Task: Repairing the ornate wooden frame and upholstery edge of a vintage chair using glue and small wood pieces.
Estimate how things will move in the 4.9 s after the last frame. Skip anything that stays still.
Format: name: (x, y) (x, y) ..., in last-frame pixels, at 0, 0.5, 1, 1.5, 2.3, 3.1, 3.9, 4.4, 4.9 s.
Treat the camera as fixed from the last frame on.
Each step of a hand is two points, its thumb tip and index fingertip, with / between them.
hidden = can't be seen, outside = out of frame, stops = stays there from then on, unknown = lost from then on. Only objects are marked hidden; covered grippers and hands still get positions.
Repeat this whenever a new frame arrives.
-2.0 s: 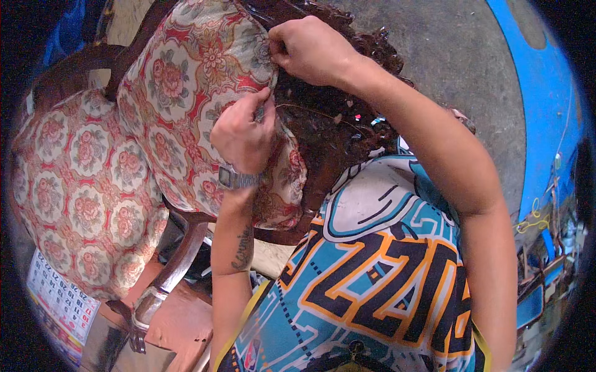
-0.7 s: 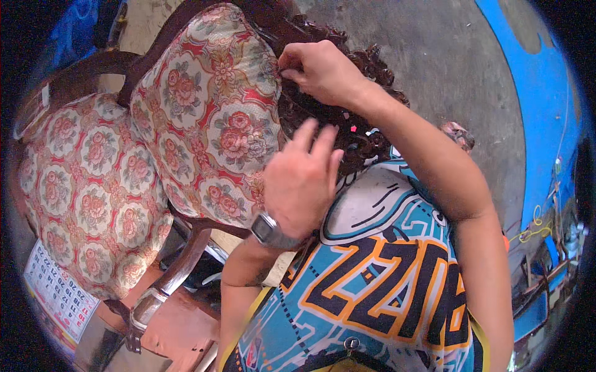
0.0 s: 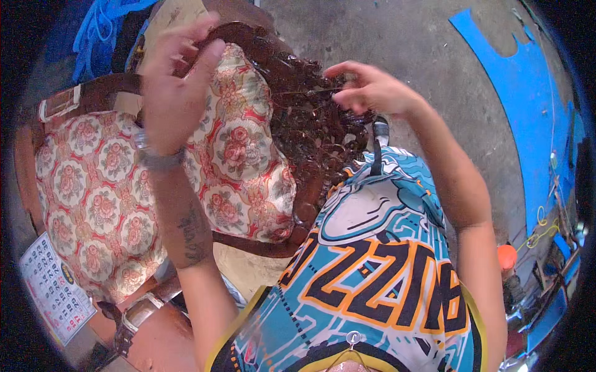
sewing needle with tan thread: (326, 90) hidden hidden hidden hidden (417, 63) (272, 115) (272, 123) (332, 77)
left hand: (216, 53)/(217, 29) (268, 119)/(261, 117) (234, 156)/(238, 168) (306, 198)/(312, 187) (306, 143)/(302, 123) (281, 198)/(291, 173) (273, 199)/(280, 167) (283, 190)/(286, 170) (284, 147)/(285, 154)
right hand: (337, 100)/(328, 77) (411, 32)/(394, 15) (359, 66)/(343, 51) (431, 54)/(432, 37) (557, 177)/(550, 191) (423, 75)/(415, 78) (280, 115)/(282, 105) (292, 141)/(283, 132) (335, 80)/(338, 84)

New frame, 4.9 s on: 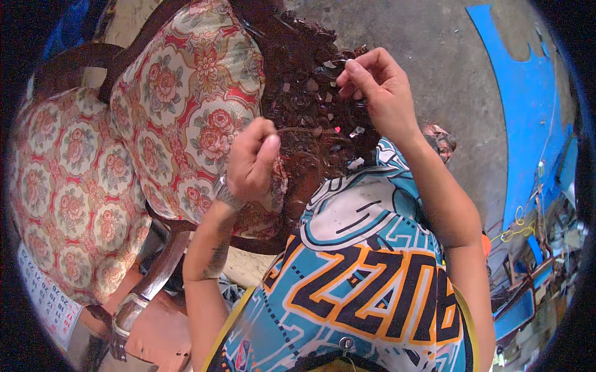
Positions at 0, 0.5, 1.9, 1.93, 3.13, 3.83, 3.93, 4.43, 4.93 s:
sewing needle with tan thread: (343, 61) (269, 80) (264, 77) (265, 77) (266, 79) (275, 82) (274, 85) (279, 81) (275, 85)
left hand: (276, 140)/(275, 146) (260, 131)/(261, 102) (248, 129)/(257, 96) (248, 129)/(256, 97) (248, 129)/(256, 106) stops
right hand: (345, 65)/(347, 69) (280, 79)/(288, 70) (271, 70)/(278, 64) (271, 70)/(278, 64) (272, 69)/(273, 66) (283, 76)/(293, 78) (273, 82)/(282, 79) (281, 78)/(293, 80) (278, 82)/(293, 82)

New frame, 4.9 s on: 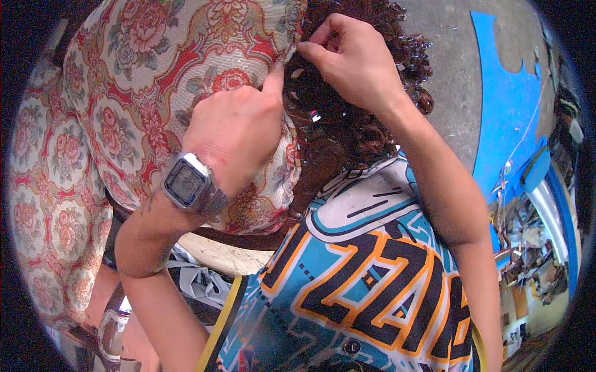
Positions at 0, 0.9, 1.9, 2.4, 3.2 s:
sewing needle with tan thread: (296, 46) (292, 48) (284, 50) (294, 31) (286, 38)
left hand: (258, 106)/(266, 76) (252, 107)/(261, 71) (242, 105)/(269, 72) (246, 107)/(260, 77) (256, 148)/(291, 111)
right hand: (302, 44)/(319, 49) (298, 46)/(316, 49) (298, 44)/(311, 45) (297, 32)/(306, 26) (296, 36)/(299, 33)

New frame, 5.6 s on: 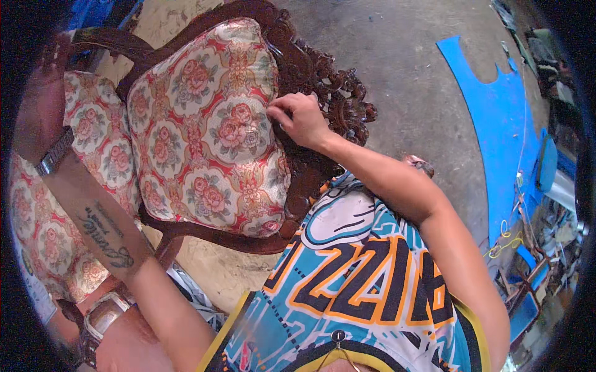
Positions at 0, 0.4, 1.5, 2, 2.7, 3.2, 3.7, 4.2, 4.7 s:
sewing needle with tan thread: (268, 110) (261, 141) (455, 86) (284, 61) (284, 53) (289, 47) (318, 116) (442, 103) (453, 113)
right hand: (270, 112)/(271, 109) (266, 135)/(270, 136) (456, 94)/(452, 93) (278, 94)/(289, 64) (280, 93)/(288, 58) (284, 74)/(295, 48) (328, 122)/(324, 130) (444, 101)/(440, 108) outside

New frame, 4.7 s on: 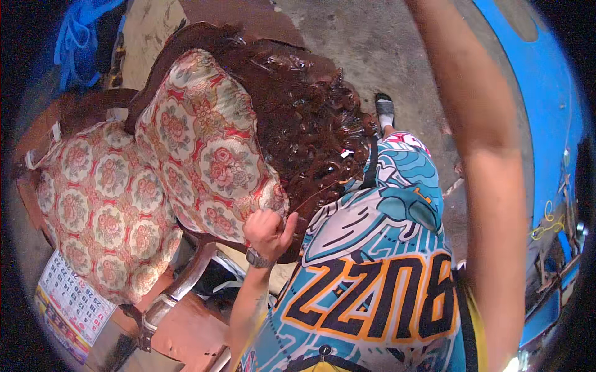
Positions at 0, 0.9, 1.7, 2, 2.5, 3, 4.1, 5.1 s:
sewing needle with tan thread: (476, 102) (496, 109) (303, 122) (295, 119) (251, 120) (255, 121) (256, 117) (296, 121)
left hand: (294, 215)/(276, 230) (247, 171)/(243, 182) (245, 151)/(239, 150) (251, 162)/(248, 154) (245, 167)/(248, 155) (248, 164)/(250, 156) (247, 162)/(252, 152) (298, 218)/(295, 210)
right hand: outside (494, 111)/(491, 107) (309, 124)/(315, 123) (302, 120)/(309, 115) (254, 121)/(261, 113) (256, 119)/(263, 111) (262, 118)/(263, 111) (315, 137)/(316, 123)

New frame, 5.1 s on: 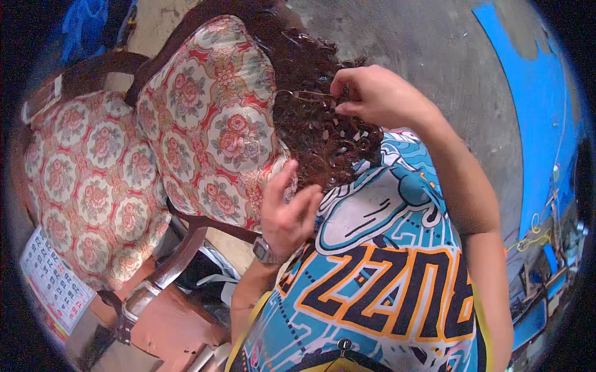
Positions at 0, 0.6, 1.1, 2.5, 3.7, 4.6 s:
sewing needle with tan thread: (326, 97) (433, 107) outside (283, 92) (272, 80) (270, 83)
left hand: (314, 203)/(313, 194) (349, 183)/(340, 181) (190, 5)/(182, 11) (263, 113)/(250, 83) (267, 120)/(266, 116) (260, 124)/(263, 117)
right hand: (345, 116)/(346, 102) (435, 118)/(445, 120) (262, 7)/outside (303, 96)/(296, 90) (285, 90)/(284, 88) (284, 91)/(282, 91)

